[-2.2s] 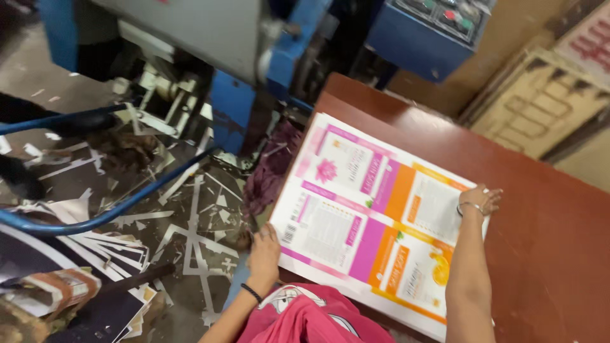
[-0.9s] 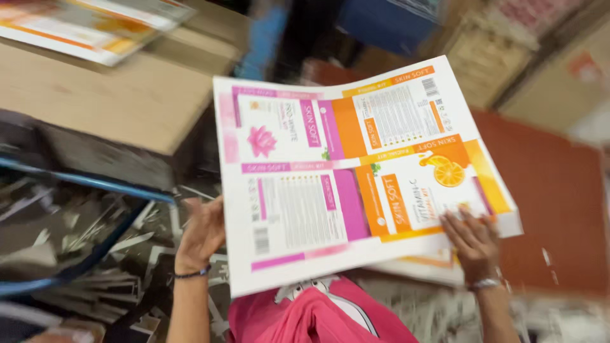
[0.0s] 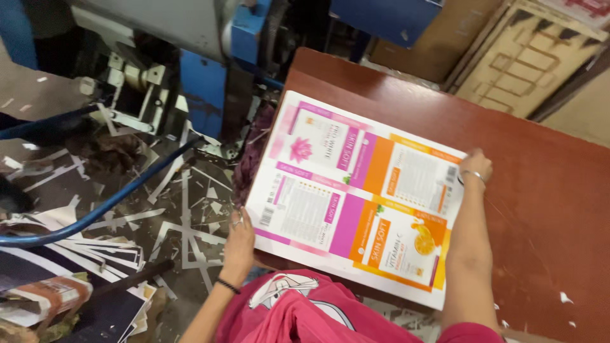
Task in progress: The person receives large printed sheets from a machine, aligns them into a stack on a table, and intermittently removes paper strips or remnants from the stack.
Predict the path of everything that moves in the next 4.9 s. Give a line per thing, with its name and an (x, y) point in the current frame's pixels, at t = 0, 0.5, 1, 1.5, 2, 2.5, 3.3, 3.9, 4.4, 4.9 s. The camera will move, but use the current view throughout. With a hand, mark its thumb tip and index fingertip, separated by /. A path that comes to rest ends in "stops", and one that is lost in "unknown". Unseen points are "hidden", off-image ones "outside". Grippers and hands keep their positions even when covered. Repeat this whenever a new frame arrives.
stack of printed sheets: (357, 202) (264, 169) (264, 169) (264, 169) (264, 169) (343, 206) (344, 146) (344, 146) (344, 146) (357, 198)
printed carton sheet: (357, 198) (274, 167) (274, 167) (274, 167) hidden hidden hidden hidden hidden hidden
printed carton sheet: hidden hidden outside (275, 165) (366, 188) (348, 195) (344, 146) (344, 146) hidden hidden
printed carton sheet: hidden hidden outside outside hidden hidden outside (290, 171) (370, 194) (356, 197)
left hand: (243, 242)/(240, 207) (262, 243)/(244, 202) (229, 227)/(210, 212) (154, 202)/(183, 184) (268, 217)/(250, 186) (239, 239)/(233, 213) (244, 234)/(226, 216) (194, 214)/(214, 202) (270, 202)/(262, 186) (272, 208)/(254, 192)
right hand: (468, 149)/(471, 146) (340, 53)/(344, 40) (60, 53)/(59, 47) (417, 210)/(399, 190) (453, 247)/(462, 225) (460, 148)/(463, 146) (90, 23)/(90, 10) (431, 223)/(411, 204) (444, 274)/(448, 252) (440, 209)/(479, 207)

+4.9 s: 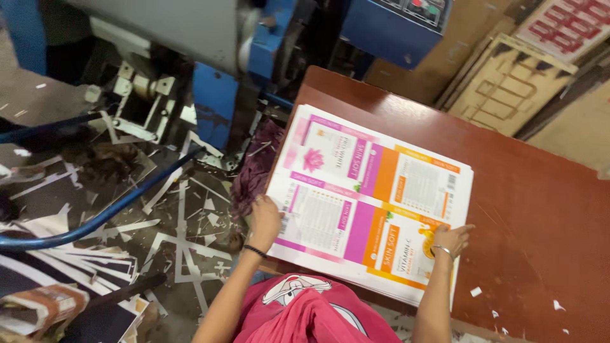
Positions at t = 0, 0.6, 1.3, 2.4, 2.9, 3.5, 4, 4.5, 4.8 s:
stack of printed sheets: (367, 205) (313, 194) (313, 194) (313, 194) (313, 194) (313, 194) (313, 194) (313, 194) (378, 219)
printed carton sheet: (367, 203) (313, 194) (313, 194) hidden hidden hidden hidden hidden hidden
printed carton sheet: hidden hidden (188, 151) (378, 219) (361, 204) (361, 204) (361, 204) hidden hidden
printed carton sheet: hidden hidden (8, 69) hidden hidden (122, 31) (372, 190) (381, 211) (378, 211)
left hand: (283, 214)/(266, 198) (211, 222)/(205, 221) (219, 220)/(235, 215) (294, 213)/(288, 203) (257, 211)/(246, 202) (244, 208)/(241, 206) (246, 190)/(271, 187) (283, 211)/(274, 198) (289, 214)/(279, 203)
right hand: (443, 220)/(480, 220) outside (339, 148)/(312, 131) (429, 199)/(437, 196) (372, 72)/(375, 67) (146, 90)/(148, 88) (463, 267)/(447, 244) (459, 263)/(477, 244) (451, 233)/(479, 234)

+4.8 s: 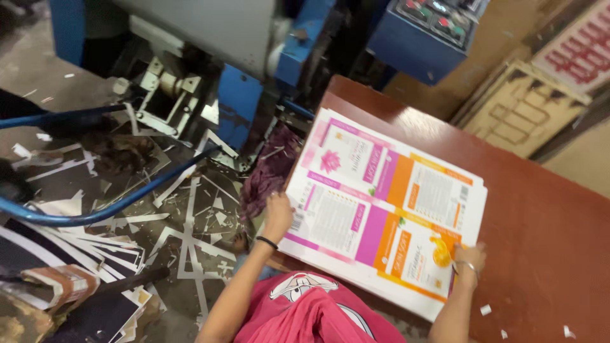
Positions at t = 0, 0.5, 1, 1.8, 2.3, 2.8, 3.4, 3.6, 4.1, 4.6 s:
stack of printed sheets: (381, 214) (373, 198) (373, 198) (373, 198) (387, 219) (343, 157) stops
printed carton sheet: (381, 210) (373, 198) (373, 198) hidden hidden hidden hidden hidden hidden hidden
printed carton sheet: hidden hidden (129, 2) (401, 220) (389, 215) (343, 157) (343, 157) (343, 157) (343, 157) hidden
printed carton sheet: hidden hidden outside hidden hidden hidden outside (96, 41) (375, 185) (390, 211)
left hand: (293, 209)/(283, 198) (273, 202)/(265, 196) (224, 213)/(223, 215) (310, 211)/(308, 201) (299, 208)/(286, 191) (294, 202)/(281, 186) (264, 190)/(262, 189) (245, 180)/(255, 178) (262, 175)/(277, 173) (307, 184)/(294, 176)
right hand: (454, 240)/(482, 242) (399, 60)/(400, 65) (138, 41)/(143, 38) (454, 324)/(445, 291) (465, 244)/(494, 246) (397, 168)/(402, 159) (151, 39)/(158, 39) (169, 80)/(176, 82) (466, 277)/(456, 251) (470, 267)/(489, 255)

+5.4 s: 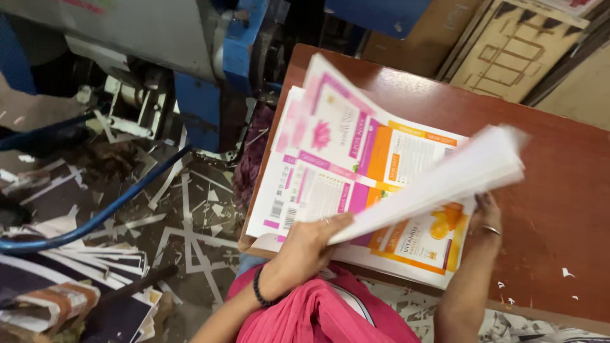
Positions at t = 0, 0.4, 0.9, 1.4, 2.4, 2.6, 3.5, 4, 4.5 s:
stack of printed sheets: (381, 191) (374, 161) (368, 174) (367, 177) (353, 167) (353, 167) (353, 167) (353, 167) (371, 194)
printed carton sheet: outside outside outside hidden hidden hidden (301, 141) (382, 178) (371, 187)
left hand: (327, 237)/(344, 215) (293, 152)/(284, 142) (281, 150)/(265, 142) (280, 169)/(262, 153) (256, 182)/(250, 178) (240, 197)/(240, 192) (196, 177)/(223, 168) (282, 189)/(282, 181) (277, 192)/(268, 179)
right hand: (469, 186)/(468, 180) (467, 179)/(467, 173) (458, 181)/(459, 178) (458, 176)/(458, 178) (396, 68)/(393, 67) outside (442, 214)/(424, 195) (444, 268)/(447, 242) (458, 217)/(482, 203)

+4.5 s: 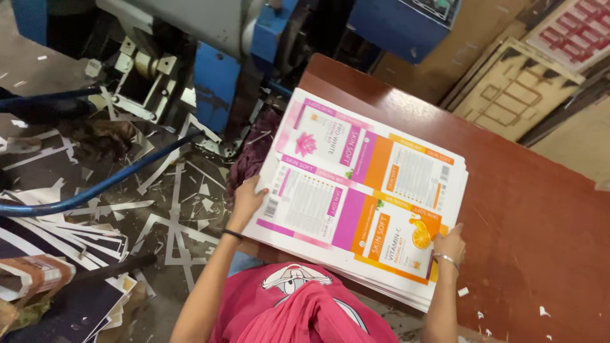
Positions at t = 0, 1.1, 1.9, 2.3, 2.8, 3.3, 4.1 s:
stack of printed sheets: (357, 200) (348, 138) (348, 138) (368, 196) (366, 180) stops
printed carton sheet: (357, 192) (348, 138) hidden hidden hidden hidden hidden
printed carton sheet: hidden outside (364, 188) (366, 191) (358, 188) (358, 188) hidden
printed carton sheet: hidden outside hidden hidden hidden outside (378, 178)
left hand: (267, 189)/(259, 175) (225, 178)/(227, 174) (276, 203)/(262, 177) (253, 222)/(254, 197) (251, 235)/(246, 206) (246, 216)/(233, 202) (267, 191)/(271, 180)
right hand: (440, 233)/(464, 222) (142, 44)/(137, 35) (443, 268)/(446, 241) (468, 162)/(474, 156) (401, 122)/(406, 106) outside (446, 277)/(434, 252)

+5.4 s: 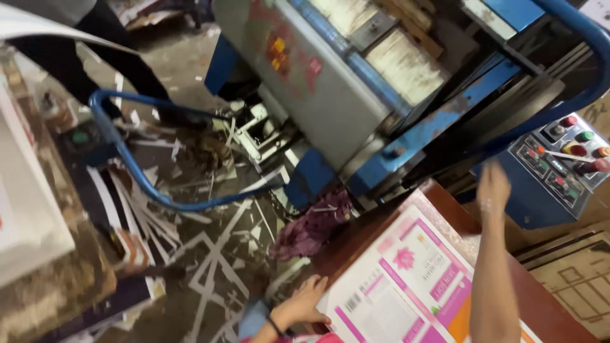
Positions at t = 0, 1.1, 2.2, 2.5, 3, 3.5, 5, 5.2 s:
stack of printed sheets: (429, 295) (429, 295) (430, 314) (483, 337) (430, 317) (419, 300) (428, 309) (431, 306)
left hand: (327, 323)/(323, 277) (354, 231)/(368, 238) (396, 264)/(390, 260) outside/(452, 339) (393, 253)/(389, 238) (382, 229)/(376, 225) (393, 240)/(390, 229) (395, 241)/(389, 235)
right hand: (486, 162)/(490, 154) outside outside outside outside outside outside outside

